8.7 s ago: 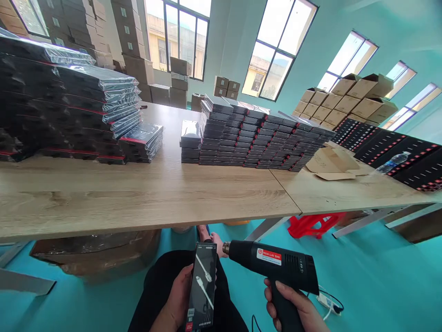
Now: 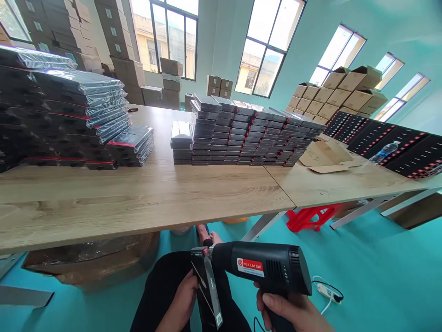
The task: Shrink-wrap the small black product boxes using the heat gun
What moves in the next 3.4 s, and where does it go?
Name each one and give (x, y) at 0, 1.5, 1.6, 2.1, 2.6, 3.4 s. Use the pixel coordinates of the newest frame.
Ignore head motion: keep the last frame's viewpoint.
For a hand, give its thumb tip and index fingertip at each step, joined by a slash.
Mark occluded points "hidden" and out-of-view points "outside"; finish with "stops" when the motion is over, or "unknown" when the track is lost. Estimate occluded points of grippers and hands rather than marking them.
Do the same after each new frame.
black heat gun: (262, 266) (279, 279) (278, 274) (273, 268) (256, 264) (236, 278)
small black product box: (207, 286) (183, 285) (185, 289) (196, 290) (195, 291) (194, 293)
left hand: (202, 286)/(204, 277) (174, 259)/(195, 254) (184, 264)/(201, 259) (195, 267)/(209, 267) unknown
right hand: (264, 290)/(256, 294) (280, 294)/(273, 301) (279, 288)/(270, 294) (274, 280)/(264, 286) (254, 283)/(247, 284) (241, 304)/(244, 314)

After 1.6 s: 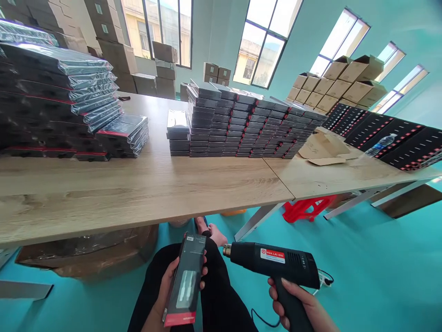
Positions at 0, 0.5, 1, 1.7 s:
black heat gun: (278, 263) (272, 257) (256, 254) (237, 268)
small black product box: (186, 279) (196, 279) stops
left hand: (184, 255)/(201, 250) (195, 258)/(209, 257) unknown
right hand: (279, 276)/(270, 282) (274, 269)/(264, 275) (255, 273)/(247, 274) (242, 293)/(245, 302)

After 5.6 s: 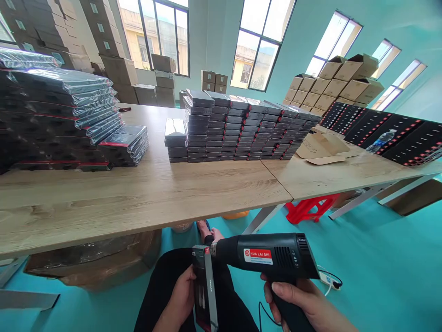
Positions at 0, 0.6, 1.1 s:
black heat gun: (268, 256) (253, 315) hidden
small black product box: (204, 288) (198, 281) (202, 268)
left hand: (201, 276)/(200, 273) (194, 274)/(193, 269) (195, 268)/(198, 259)
right hand: (271, 278)/(262, 280) outside/(269, 330) unknown

